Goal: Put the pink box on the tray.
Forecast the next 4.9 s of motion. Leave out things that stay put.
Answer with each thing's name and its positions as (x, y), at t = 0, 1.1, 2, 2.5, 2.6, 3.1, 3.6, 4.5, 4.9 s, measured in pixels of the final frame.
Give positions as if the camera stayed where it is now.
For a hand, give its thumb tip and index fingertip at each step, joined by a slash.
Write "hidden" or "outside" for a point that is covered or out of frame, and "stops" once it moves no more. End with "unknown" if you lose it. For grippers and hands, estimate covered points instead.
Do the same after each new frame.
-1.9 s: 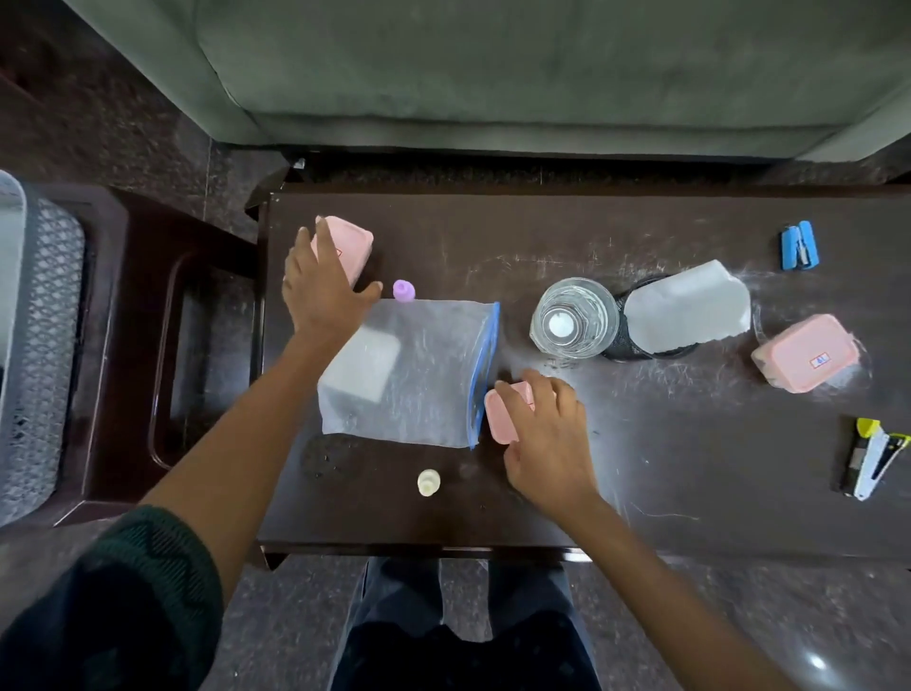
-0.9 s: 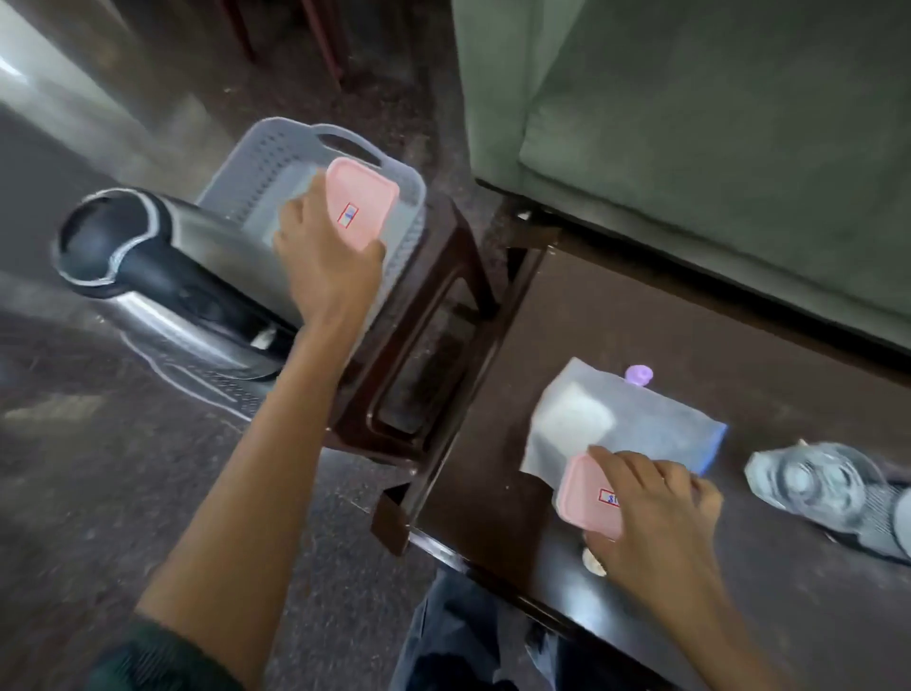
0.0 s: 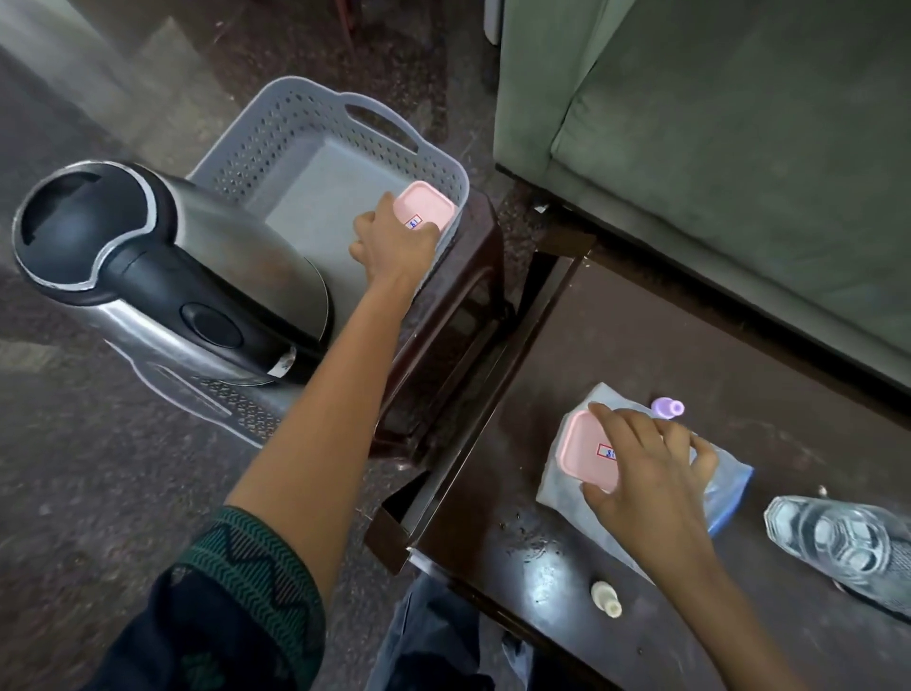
pink lidded box: (421, 212) (409, 236) (410, 206) (410, 203) (414, 202) (419, 202) (417, 220) stops
pink lidded box: (594, 449) (365, 206) (367, 177) (366, 179) (370, 176) (370, 182) (368, 194) stops
left hand: (425, 224)/(385, 191) (314, 213)/(342, 234) (347, 187)/(384, 190) (350, 195)/(355, 201) (351, 182)/(327, 177) (359, 212)/(336, 167) (592, 245)/(611, 218) outside outside
right hand: (595, 493)/(595, 419) (367, 193)/(333, 182) (406, 230)/(413, 219) (397, 232)/(409, 215) (401, 235)/(416, 220) (407, 236)/(420, 220) (602, 311)/(606, 268) outside outside

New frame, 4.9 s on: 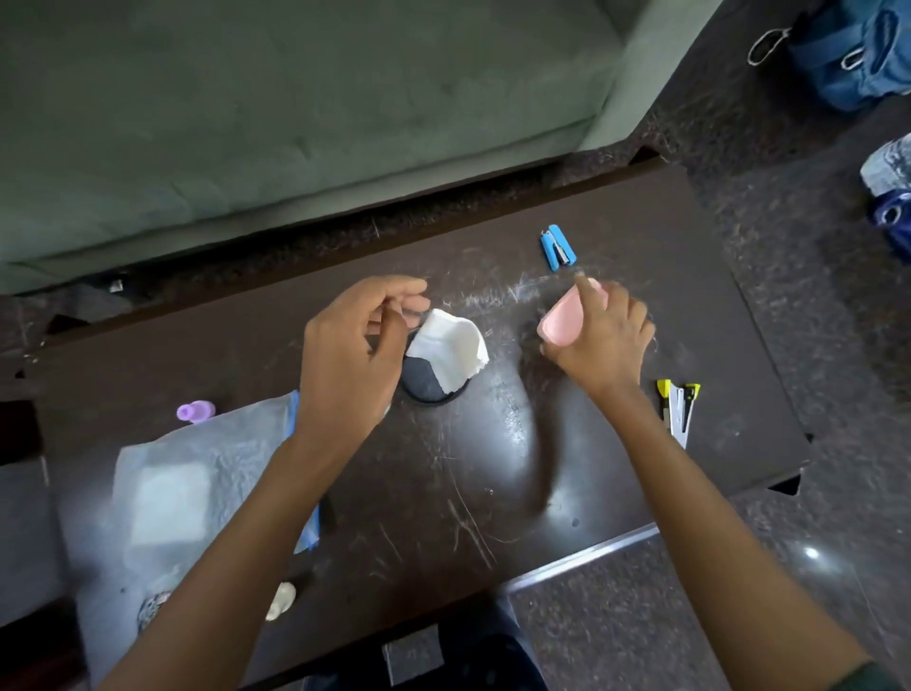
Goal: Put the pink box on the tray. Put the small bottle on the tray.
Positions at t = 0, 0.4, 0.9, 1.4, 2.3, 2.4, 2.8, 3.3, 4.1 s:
pink lidded box: (572, 315) (277, 240) outside outside outside stops
small purple bottle: (196, 412) (196, 412) (196, 412) (196, 412) (196, 412) (196, 412) hidden hidden (142, 419)
left hand: (391, 301)/(422, 279) (32, 381)/(50, 346) outside outside outside outside outside (190, 388)/(200, 362) (121, 423)/(136, 432)
right hand: (546, 341)/(582, 275) (258, 294)/(295, 166) outside outside outside outside (62, 476)/(75, 469) (371, 369)/(360, 363) (233, 554)/(243, 551)

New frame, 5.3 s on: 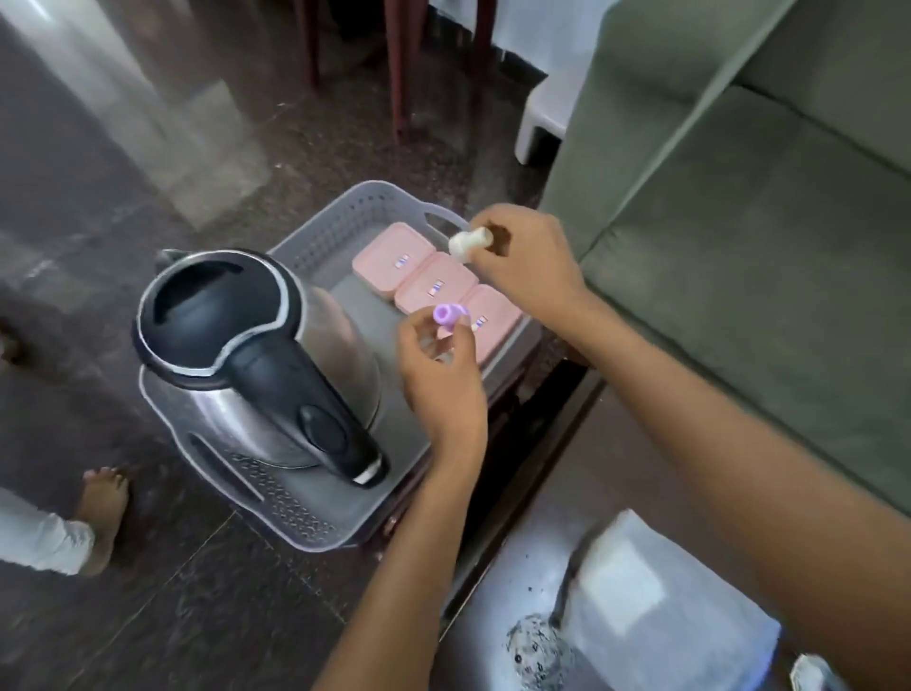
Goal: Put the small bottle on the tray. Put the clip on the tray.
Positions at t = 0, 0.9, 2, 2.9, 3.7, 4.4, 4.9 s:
small purple bottle: (450, 316) (413, 286) (385, 226) stops
small cream bottle: (470, 242) (370, 239) stops
left hand: (459, 312)/(446, 311) (418, 286)/(400, 288) (416, 301)/(372, 276) outside outside outside outside
right hand: (475, 248)/(470, 241) (376, 257)/(399, 260) (406, 178)/(403, 178) outside outside outside outside

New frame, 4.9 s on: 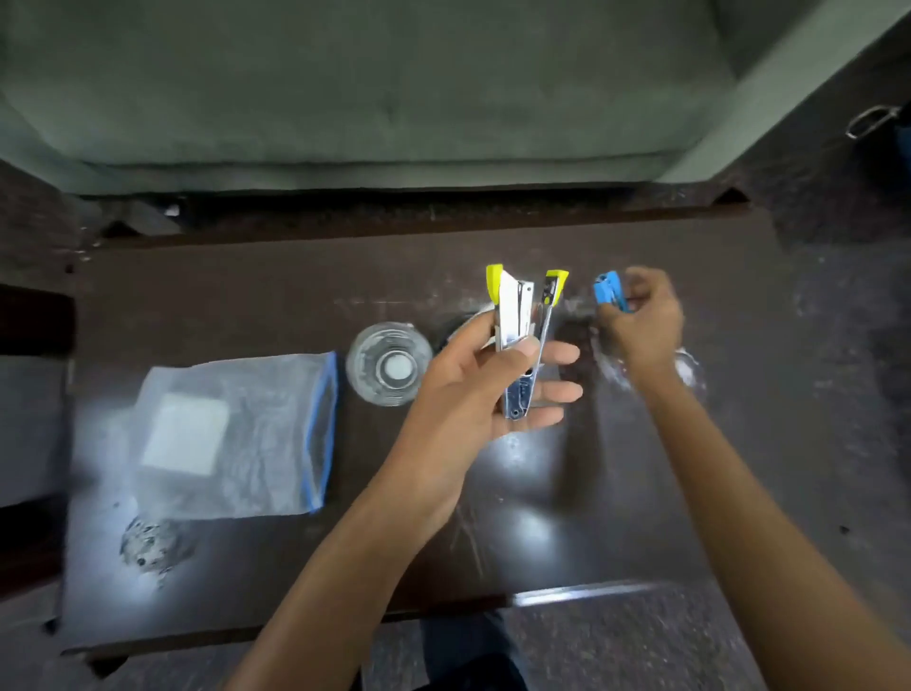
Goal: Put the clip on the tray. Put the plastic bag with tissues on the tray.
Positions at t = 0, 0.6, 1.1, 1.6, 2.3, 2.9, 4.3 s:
yellow and silver stapler: (522, 335) outside outside outside outside outside hidden
small blue stapler: (611, 291) outside outside outside stops
clear zip bag with tissues: (235, 436) (235, 436) (235, 436) (235, 436) (235, 436) (235, 436) (243, 461)
left hand: (532, 340)/(555, 318) outside outside outside outside outside (240, 383)/(237, 387)
right hand: (602, 307)/(622, 281) outside outside outside outside outside (328, 458)/(311, 440)

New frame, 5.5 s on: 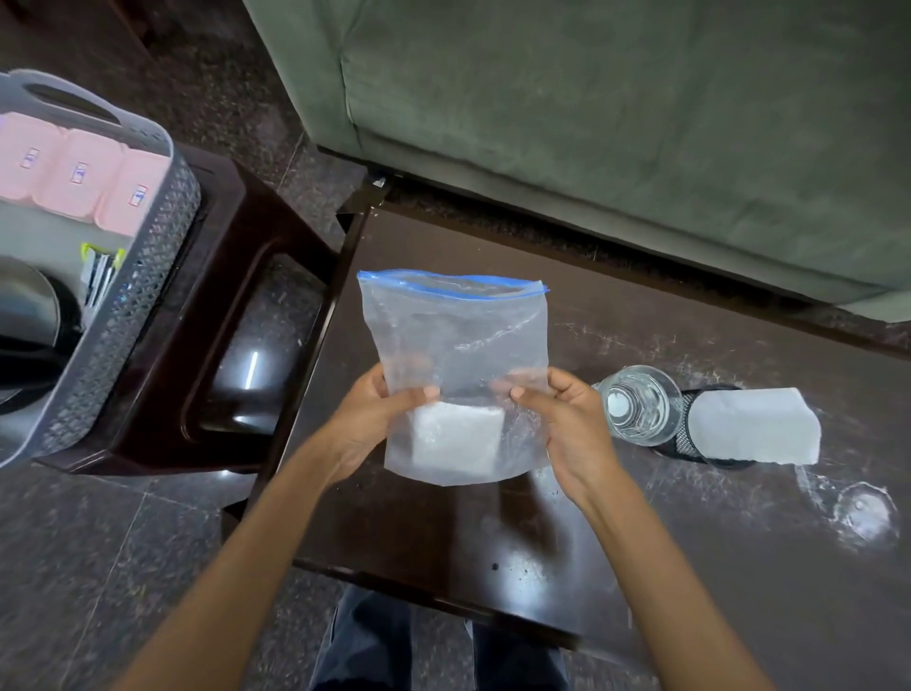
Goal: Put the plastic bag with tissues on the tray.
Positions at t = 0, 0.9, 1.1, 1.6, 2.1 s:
clear zip bag with tissues: (457, 379) (460, 366) (435, 381) (285, 368) outside
left hand: (449, 404)/(438, 364) (395, 387)/(398, 371) (361, 334)/(376, 325) (217, 278)/(226, 294) outside
right hand: (507, 391)/(506, 375) (539, 378)/(536, 374) (505, 380)/(527, 369) (295, 397)/(266, 353) outside

